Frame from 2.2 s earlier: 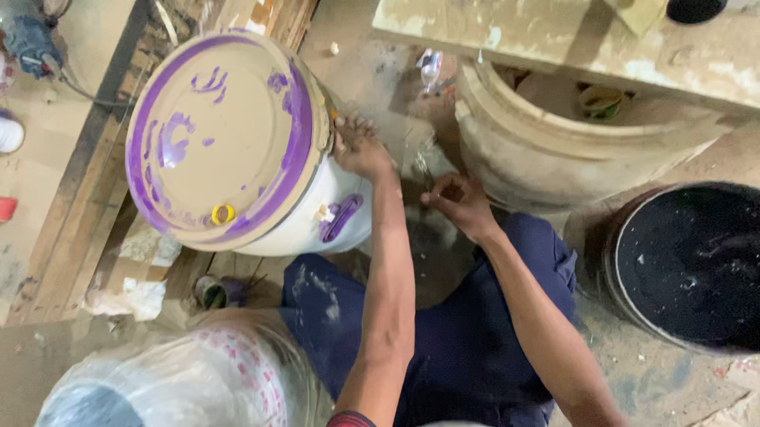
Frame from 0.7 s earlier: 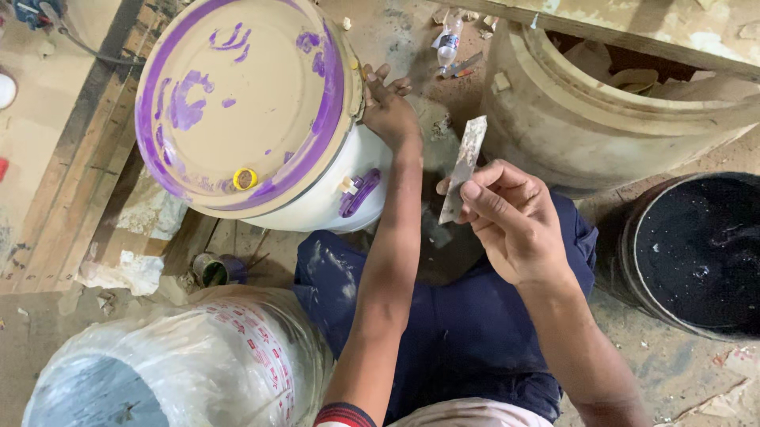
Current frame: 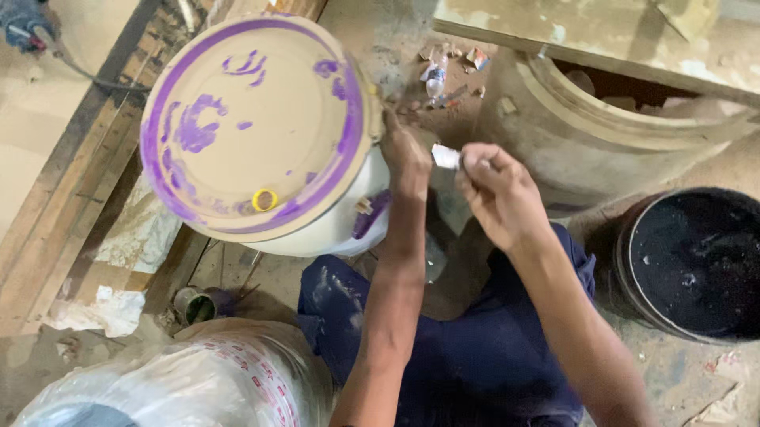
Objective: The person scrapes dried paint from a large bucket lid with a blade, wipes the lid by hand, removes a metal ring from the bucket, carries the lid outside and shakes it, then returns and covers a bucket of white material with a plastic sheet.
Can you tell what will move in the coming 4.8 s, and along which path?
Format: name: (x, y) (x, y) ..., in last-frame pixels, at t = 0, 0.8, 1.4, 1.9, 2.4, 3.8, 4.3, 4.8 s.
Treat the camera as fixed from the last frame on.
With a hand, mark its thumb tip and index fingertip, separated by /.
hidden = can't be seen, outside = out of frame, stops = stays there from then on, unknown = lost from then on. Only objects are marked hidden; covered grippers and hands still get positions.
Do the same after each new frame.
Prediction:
small metal blade: (449, 158) (395, 118) (361, 91) (361, 91) (368, 92) (371, 93) (372, 89) (364, 84)
left hand: (382, 99)/(395, 88) (377, 100)/(382, 90) (365, 113)/(373, 94) (367, 112)/(375, 104) (370, 111)/(380, 109) (367, 105)/(381, 94) (369, 107)/(382, 91) (388, 108)/(388, 94)
right hand: (475, 158)/(471, 154) (395, 83)/(395, 86) (368, 92)/(369, 93) (371, 100)/(371, 92) (386, 98)/(389, 104) (386, 99)/(393, 116) (383, 95)/(392, 110) (380, 95)/(386, 109)

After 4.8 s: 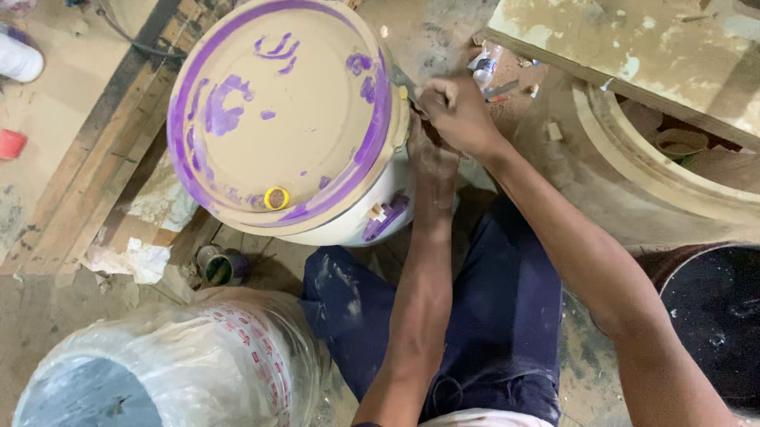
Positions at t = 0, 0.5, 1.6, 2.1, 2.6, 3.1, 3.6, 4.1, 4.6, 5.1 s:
small metal blade: (407, 82) (401, 79) (457, 109) (483, 162) (479, 160) (522, 159) hidden hidden hidden hidden
yellow plastic seal tag: hidden hidden hidden (405, 106) (419, 117) (433, 129) (448, 141) (466, 137) (449, 166) (432, 194)
left hand: (429, 109)/(432, 92) (410, 112)/(426, 97) (406, 111)/(412, 85) (421, 110)/(419, 106) (415, 85)/(420, 74) (418, 97)/(428, 89) (452, 132)/(454, 127) (464, 129)/(480, 128) (451, 128)/(463, 88) (458, 133)/(447, 88)
right hand: (423, 96)/(427, 111) (418, 95)/(421, 102) (473, 117)/(466, 131) (498, 175)/(490, 191) (497, 175)/(488, 192) (535, 175)/(522, 191) (595, 73)/(591, 89) (582, 52)/(596, 41) (447, 133)/(454, 115) (510, 117)/(495, 99)

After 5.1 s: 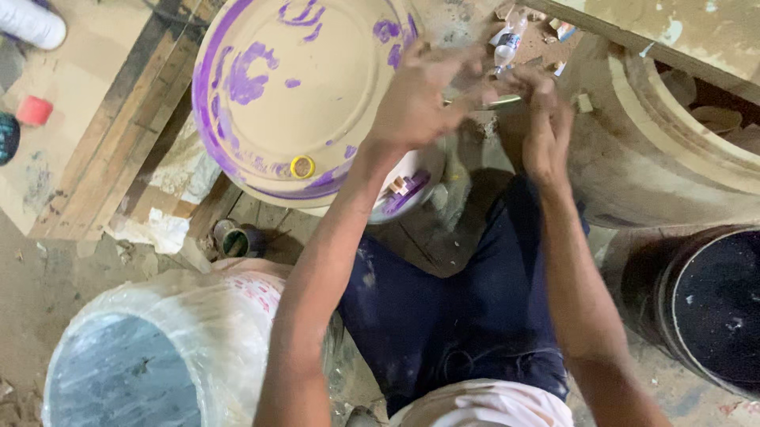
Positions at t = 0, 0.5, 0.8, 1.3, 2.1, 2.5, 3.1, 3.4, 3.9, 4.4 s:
metal clamp ring: (311, 95) (315, 86) (318, 85) (319, 85) (319, 71) (313, 66) (310, 71) (317, 78) (318, 79) (295, 67)
yellow plastic seal tag: (450, 173) (433, 200) (433, 200) (433, 200) (433, 200) (433, 200) (433, 200) (433, 200) hidden hidden
left hand: (486, 103)/(477, 56) (239, 108)/(200, 101) (222, 119)/(209, 104) (226, 124)/(201, 105) (232, 123)/(201, 113) (216, 107)/(213, 111) (211, 115)/(212, 123) (222, 128)/(215, 138) (247, 156)/(243, 159) (244, 126)/(244, 123)
right hand: (540, 89)/(524, 71) (484, 79)/(495, 84) (462, 91)/(480, 121) (470, 88)/(461, 109) (445, 49)/(438, 52) (426, 45)/(422, 38) (432, 45)/(422, 43) (449, 48)/(441, 49) (458, 75)/(462, 100) (439, 62)/(436, 86)

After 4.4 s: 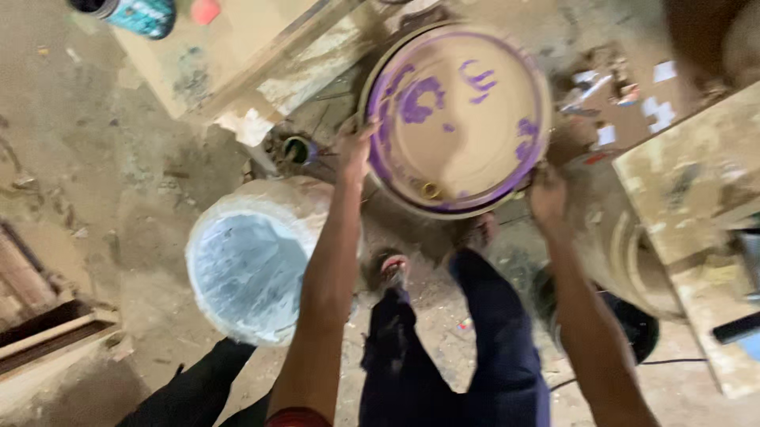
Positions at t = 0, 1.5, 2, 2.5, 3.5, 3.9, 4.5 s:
dusty purple bucket lid: (455, 119) (455, 119) (455, 119) (455, 119) (455, 119) (453, 123) (444, 135)
metal clamp ring: (455, 120) (458, 128) (461, 218) (539, 53) hidden hidden hidden
left hand: (381, 115)/(376, 104) (371, 120)/(365, 119) (360, 200)/(361, 208) (308, 98)/(319, 87) (368, 306)/(373, 305) (392, 159)/(386, 165) (368, 176)/(359, 156)
right hand: (543, 150)/(530, 156) (551, 165)/(535, 169) (565, 263)/(546, 271) (588, 166)/(573, 176) (607, 88)/(570, 118) (508, 150)/(526, 144) (510, 186)/(528, 182)

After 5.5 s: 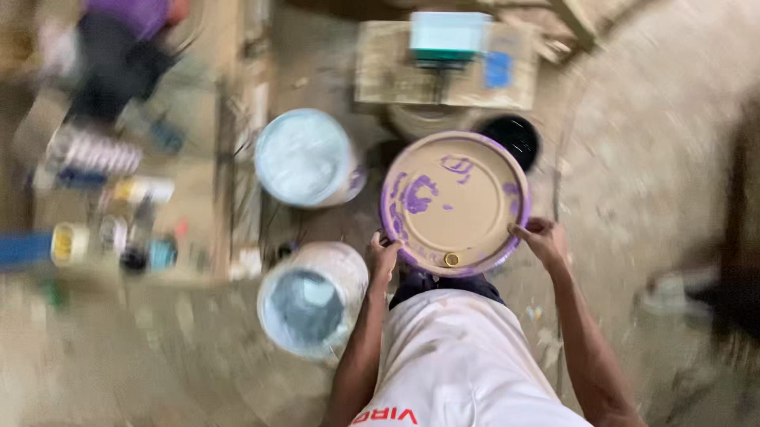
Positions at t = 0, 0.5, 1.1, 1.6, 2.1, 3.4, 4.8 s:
dusty purple bucket lid: (454, 204) (574, 222) (731, 169) outside outside outside outside
left hand: (401, 244)/(393, 236) (518, 215)/(504, 195) (659, 172)/(639, 160) (738, 52)/(700, 42) outside outside outside
right hand: (513, 228)/(521, 225) (604, 275)/(607, 275) outside outside outside outside outside

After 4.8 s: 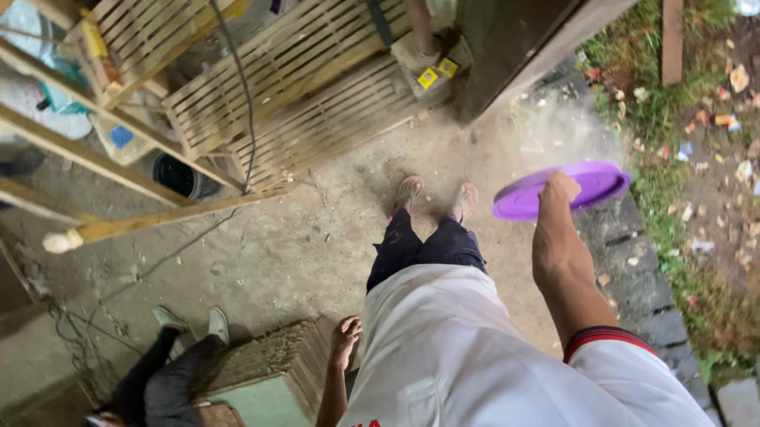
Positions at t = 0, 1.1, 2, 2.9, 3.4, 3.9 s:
dusty purple bucket lid: (560, 191) (534, 179) (375, 203) (238, 258) (173, 277) (64, 214)
left hand: (360, 314)/(361, 309) (360, 322)/(366, 317) (306, 337)/(311, 331) (188, 327)/(204, 328) (88, 310)/(92, 306) (28, 252)/(35, 247)
right hand: (550, 153)/(551, 152) (534, 140)/(531, 142) (365, 187)/(370, 181) (229, 258)/(241, 258) (165, 264)/(178, 263) (61, 219)/(72, 215)

